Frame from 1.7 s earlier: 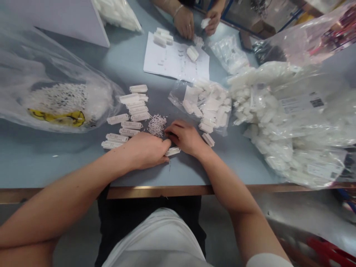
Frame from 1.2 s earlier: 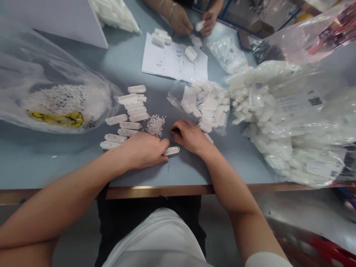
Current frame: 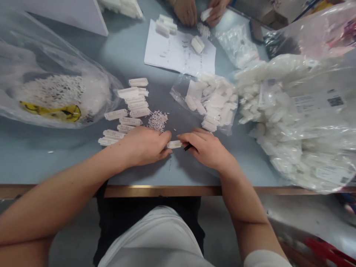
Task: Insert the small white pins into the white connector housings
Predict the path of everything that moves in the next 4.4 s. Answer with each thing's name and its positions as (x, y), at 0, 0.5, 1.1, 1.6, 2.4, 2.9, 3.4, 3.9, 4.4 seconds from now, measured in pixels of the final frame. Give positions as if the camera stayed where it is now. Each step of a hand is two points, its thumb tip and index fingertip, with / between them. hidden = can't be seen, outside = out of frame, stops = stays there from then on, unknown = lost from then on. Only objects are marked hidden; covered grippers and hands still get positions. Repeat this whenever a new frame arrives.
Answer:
thin black insertion tool: (187, 148) (186, 151) (185, 150) (184, 151) (196, 138) (197, 135) (198, 135) (196, 137) (194, 143)
left hand: (168, 149)/(162, 141) (170, 151)/(163, 143) (171, 151)/(164, 144) (171, 151)/(163, 144) (168, 151)/(162, 143) (177, 142)/(182, 139) (176, 143)/(176, 142) stops
right hand: (191, 143)/(178, 142) (190, 145)/(179, 144) (190, 146)/(179, 145) (187, 147)/(179, 145) (195, 140)/(186, 136) (182, 142)/(190, 138) (181, 144)/(188, 138) (180, 148)/(185, 141) (180, 141)/(179, 141)

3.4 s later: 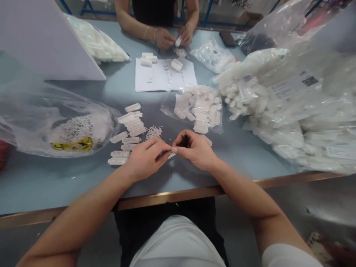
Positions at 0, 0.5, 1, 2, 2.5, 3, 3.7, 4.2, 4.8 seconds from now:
thin black insertion tool: (185, 141) (184, 142) (186, 148) (181, 155) (181, 158) (184, 160) (244, 116) (234, 120) (195, 133)
left hand: (169, 151)/(170, 150) (167, 151)/(170, 151) (167, 150)/(169, 149) (168, 157)/(164, 154) stops
right hand: (172, 151)/(179, 145) (171, 155)/(176, 148) (173, 148)/(173, 149) (182, 154)/(179, 154) (182, 154)/(179, 155) (181, 154)/(176, 150) (261, 98)/(233, 99) (241, 102)/(227, 109) (187, 131)/(184, 131)

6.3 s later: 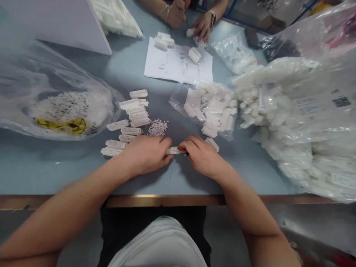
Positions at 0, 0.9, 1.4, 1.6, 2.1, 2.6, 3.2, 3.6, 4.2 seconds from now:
white connector housing: (173, 151) (175, 152) (175, 151) (174, 151) (175, 151) (174, 151) (177, 163) (178, 165) (180, 165)
left hand: (170, 155)/(164, 148) (171, 156)/(164, 151) (171, 156)/(165, 150) (171, 156)/(165, 150) (171, 155)/(165, 150) (171, 155)/(165, 150) (172, 166)/(168, 161) (173, 168)/(168, 162) (171, 164)/(167, 153)
right hand: (188, 149)/(181, 153) (183, 152)/(181, 153) (186, 150)/(179, 152) (184, 151)/(179, 153) (183, 152)/(179, 152) (186, 153)/(178, 151) (182, 139)/(168, 127) (174, 137)/(164, 127) (172, 144)/(163, 140)

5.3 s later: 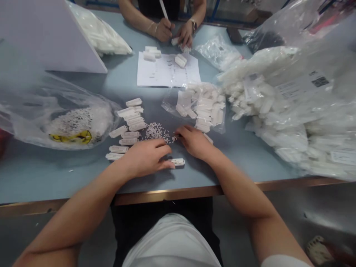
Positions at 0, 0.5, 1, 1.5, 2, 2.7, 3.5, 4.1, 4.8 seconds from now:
white connector housing: (177, 162) (175, 153) (174, 154) (174, 154) (174, 154) (174, 153) (177, 154) (174, 151) (173, 152)
thin black insertion tool: (178, 135) (189, 136) (186, 147) (184, 150) (184, 151) (184, 154) (185, 151) (186, 148) (182, 155)
right hand: (181, 136)/(175, 136) (183, 139)/(179, 140) (179, 148)/(176, 152) (179, 150)/(176, 154) (184, 149)/(177, 153) (183, 149)/(176, 151) (185, 129)/(176, 127) (183, 146)/(181, 149) (181, 150)/(179, 154)

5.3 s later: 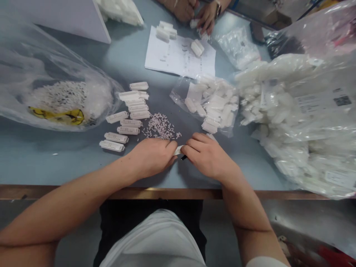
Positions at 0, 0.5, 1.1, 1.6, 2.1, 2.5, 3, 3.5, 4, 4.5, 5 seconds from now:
thin black insertion tool: (184, 157) (183, 158) (188, 159) (191, 139) (185, 135) (187, 146) (182, 149) (182, 147) (181, 148) (186, 153) (190, 137)
left hand: (175, 155)/(169, 152) (175, 155)/(169, 153) (175, 154)/(169, 151) (173, 154)/(168, 150) stops
right hand: (186, 152)/(186, 157) (187, 153)/(188, 158) (188, 155)/(184, 151) (192, 140)/(186, 137) (188, 136)/(184, 135) (188, 146)/(181, 145) (187, 150)/(179, 150) (185, 146)/(180, 147) (184, 147)/(181, 149) (187, 149)/(179, 145) (192, 136)/(182, 133)

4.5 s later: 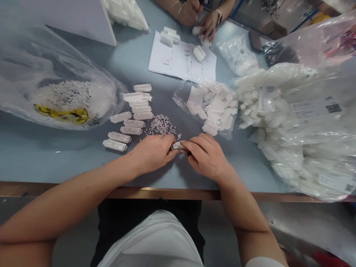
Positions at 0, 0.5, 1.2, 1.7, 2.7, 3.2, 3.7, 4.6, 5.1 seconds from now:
white connector housing: (178, 145) (180, 148) (179, 143) (177, 143) (177, 144) (179, 143) (181, 156) (180, 151) (179, 147)
thin black insertion tool: (188, 154) (191, 138) (194, 138) (185, 145) (186, 151) (194, 151) (182, 137) (187, 136) (195, 137)
left hand: (177, 149)/(171, 145) (176, 152)/(171, 148) (174, 148)/(171, 142) (173, 147)/(171, 143) (175, 148)/(169, 145) (175, 149)/(171, 145) (176, 160)/(171, 155) (175, 155)/(172, 151) (175, 151)/(171, 146)
right hand: (189, 149)/(181, 145) (193, 138)/(183, 134) (194, 140)/(187, 136) (188, 145)/(180, 146) (189, 147)/(179, 142) (191, 146)/(181, 140) (183, 136)/(179, 138) (189, 138)/(185, 136) (194, 138)/(186, 136)

